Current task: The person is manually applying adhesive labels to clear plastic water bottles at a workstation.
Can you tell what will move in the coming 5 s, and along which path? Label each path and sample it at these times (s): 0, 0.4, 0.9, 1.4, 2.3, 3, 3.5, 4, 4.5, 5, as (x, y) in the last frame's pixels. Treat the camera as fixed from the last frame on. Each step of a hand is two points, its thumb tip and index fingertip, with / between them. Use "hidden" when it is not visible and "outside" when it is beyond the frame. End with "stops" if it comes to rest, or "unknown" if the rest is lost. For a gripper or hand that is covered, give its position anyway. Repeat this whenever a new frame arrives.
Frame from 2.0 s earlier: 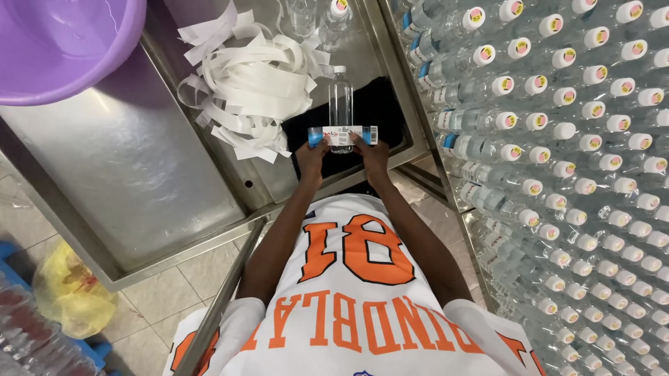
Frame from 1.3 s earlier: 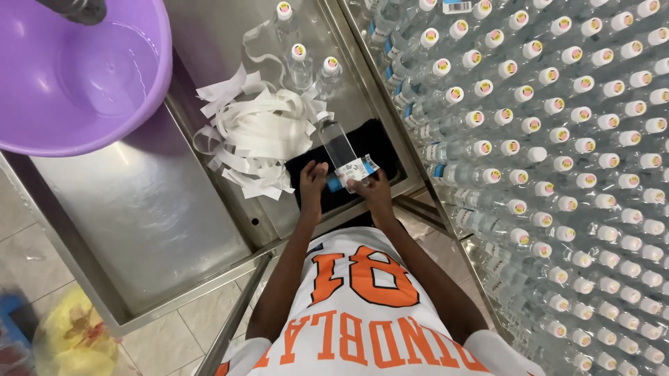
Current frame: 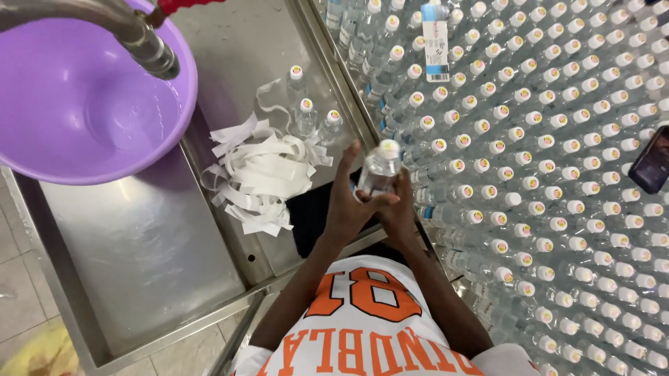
clear water bottle with white cap: (377, 174) (395, 168) (349, 182) (366, 14) outside hidden hidden hidden hidden hidden
clear water bottle with white cap: (329, 128) (329, 128) (329, 128) (329, 128) (327, 120) (327, 166) (338, 207) (338, 197) (323, 175) (323, 175)
blue and white label: hidden (354, 176) (319, 187) (322, 44) hidden hidden hidden hidden hidden hidden
blue and white label: (436, 46) (436, 46) (436, 46) (436, 46) (436, 46) (437, 40) (452, 77) (375, 177) (357, 172) (349, 173)
left hand: (399, 197)/(356, 141) (366, 190)/(348, 164) (341, 193)/(321, 176) (293, 176)/(266, 158) (333, 129)/(331, 122) (328, 166)/(320, 156) (329, 172)/(320, 172) (327, 161)/(338, 159) (341, 171)/(344, 162) (346, 176)/(343, 172)
right hand: (372, 188)/(389, 166) (359, 180)/(387, 154) (344, 200)/(357, 135) (389, 12)/outside outside (427, 90)/(424, 76) (489, 100)/(490, 95) (406, 193)/(405, 191) (347, 183)/(356, 161) (350, 176)/(352, 170)

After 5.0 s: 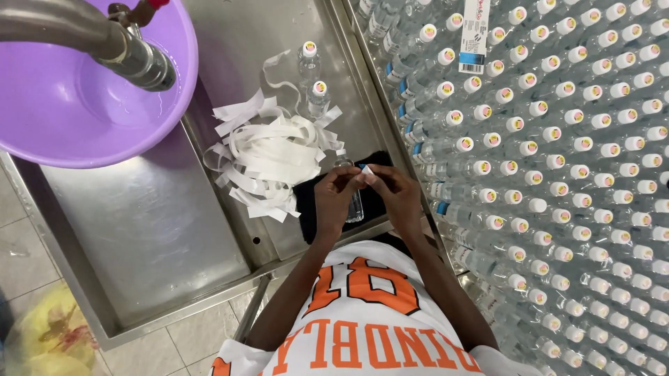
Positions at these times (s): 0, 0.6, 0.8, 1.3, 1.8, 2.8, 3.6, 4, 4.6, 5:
clear water bottle with white cap: (351, 196) (351, 196) (351, 196) (351, 196) (351, 196) (346, 179) (344, 189) (335, 189) (350, 178) (356, 173)
blue and white label: (366, 172) (355, 188) (361, 192) (366, 175) (352, 192) (325, 205) (291, 193) (300, 192) (320, 190) (354, 199)
left hand: (362, 174)/(359, 168) (342, 168)/(336, 154) (358, 174)/(354, 158) (372, 192)/(366, 169) (337, 175)/(342, 176) (319, 191)/(322, 186) (284, 185)/(281, 178) (292, 187)/(287, 182) (305, 186)/(303, 187) (343, 197)/(339, 196)
right hand: (367, 176)/(369, 168) (386, 178)/(389, 167) (369, 179)/(371, 175) (374, 182)/(376, 177) (350, 191)/(352, 187) (357, 227)/(352, 204) (338, 197)/(351, 180) (342, 194)/(353, 176) (354, 180)/(364, 170) (364, 213)/(366, 205)

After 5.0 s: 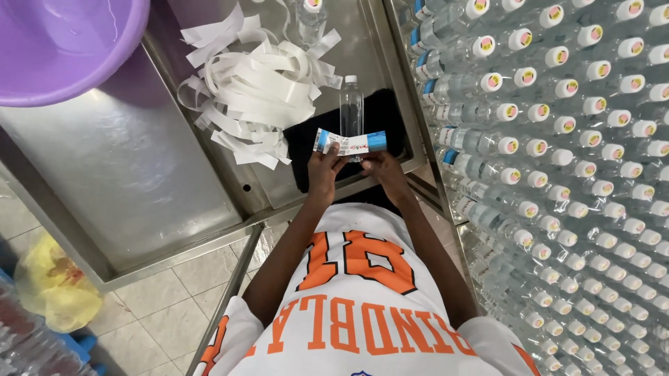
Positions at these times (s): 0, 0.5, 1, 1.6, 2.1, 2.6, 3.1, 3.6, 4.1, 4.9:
clear water bottle with white cap: (351, 115) (351, 115) (354, 113) (353, 118) (353, 118) (353, 118) (353, 116) (346, 129) (328, 140) (367, 136)
blue and white label: (350, 143) (357, 146) (364, 154) (355, 148) (354, 146) (354, 146) (354, 142) (372, 151) (365, 139) (374, 133)
left hand: (337, 142)/(334, 141) (347, 139)/(338, 152) (353, 151)/(344, 112) (340, 150)/(334, 147) (340, 147)/(334, 147) (340, 148)/(333, 148) (343, 145)/(337, 148) (328, 141)/(312, 129) (320, 116)/(310, 119) (395, 143)/(368, 113)
right hand: (361, 160)/(364, 151) (379, 142)/(379, 146) (375, 139)/(378, 144) (371, 146)/(373, 146) (368, 143)/(370, 142) (368, 143)/(383, 138) (355, 143)/(379, 139) (362, 167)/(387, 137) (349, 167)/(359, 142) (351, 157)/(373, 111)

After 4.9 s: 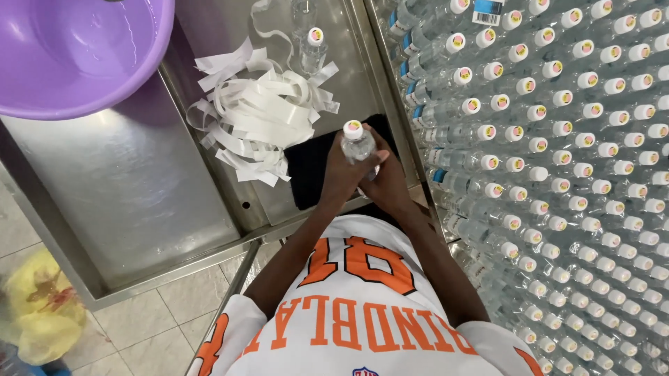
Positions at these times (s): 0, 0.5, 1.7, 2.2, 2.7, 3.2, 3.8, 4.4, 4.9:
clear water bottle with white cap: (360, 149) (409, 146) outside hidden hidden hidden hidden hidden hidden
clear water bottle with white cap: (313, 50) (313, 50) (313, 50) (313, 50) (303, 59) (343, 137) (334, 154) (350, 150) (337, 154)
blue and white label: (366, 149) (373, 144) outside hidden hidden hidden hidden hidden hidden
left hand: (385, 157)/(361, 132) (378, 165)/(367, 136) (305, 140)/(291, 126) (323, 69)/(283, 50) (324, 59)/(290, 43) (352, 121)/(330, 115) (310, 150)/(294, 143) (308, 157)/(298, 148) (326, 159)/(314, 148)
right hand: (345, 170)/(366, 128) (385, 147)/(416, 127) outside unknown

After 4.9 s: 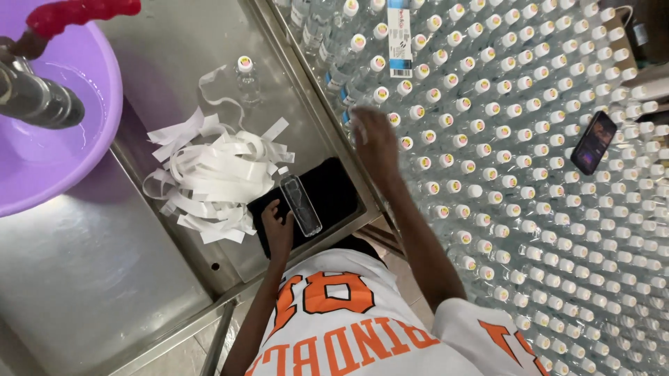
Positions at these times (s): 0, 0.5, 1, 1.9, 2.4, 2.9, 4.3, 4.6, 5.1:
blue and white label: (399, 37) (400, 26) (405, 38) (335, 212) (333, 190) (332, 185) (320, 186) (337, 189) (302, 189)
left hand: (290, 209)/(277, 200) (287, 195)/(280, 183) (297, 191)/(294, 180) (327, 182)/(324, 176) (320, 184)/(321, 179) (319, 186)/(321, 184) (312, 191)/(306, 176) (324, 201)/(320, 182) (274, 178)/(281, 179)
right hand: (357, 127)/(352, 114) (406, 69)/(403, 65) (417, 75)/(418, 75) (345, 179)/(349, 160) (325, 192)/(327, 175) (326, 189)/(330, 174) (340, 179)/(340, 179) (322, 193)/(323, 190) (316, 182)/(315, 186)

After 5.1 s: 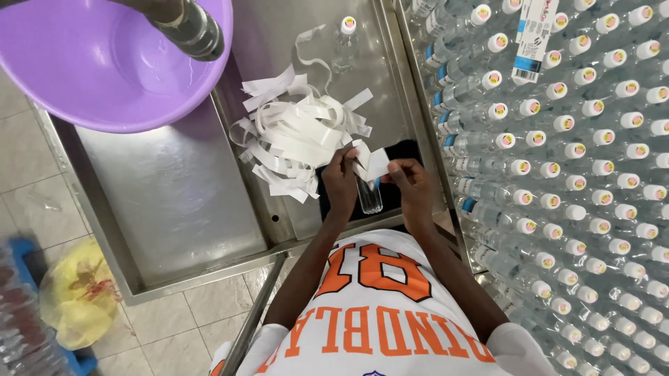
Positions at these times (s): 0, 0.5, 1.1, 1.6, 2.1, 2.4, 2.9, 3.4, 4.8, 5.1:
blue and white label: (375, 166) (423, 155) (373, 138) (359, 145) (379, 185) (385, 180) (369, 203) (371, 199) (368, 193) (369, 193)
white label backing strip: (358, 155) (287, 117) hidden hidden hidden hidden hidden hidden hidden hidden
left hand: (349, 149)/(355, 151) (265, 113)/(264, 115) (366, 168)/(355, 144) (346, 152)/(336, 148) (377, 183)/(370, 154) (370, 196)/(368, 195) (364, 203)/(359, 209) (365, 202)/(357, 208) (360, 199)/(355, 201) (360, 196)/(349, 197)
right hand: (392, 163)/(389, 166) (451, 157)/(445, 153) (387, 141)/(376, 134) (374, 180)/(365, 174) (388, 172)/(392, 170) (399, 177)/(397, 179) (384, 196)/(386, 199) (386, 196)/(386, 198) (370, 195)/(385, 193) (370, 191)/(393, 190)

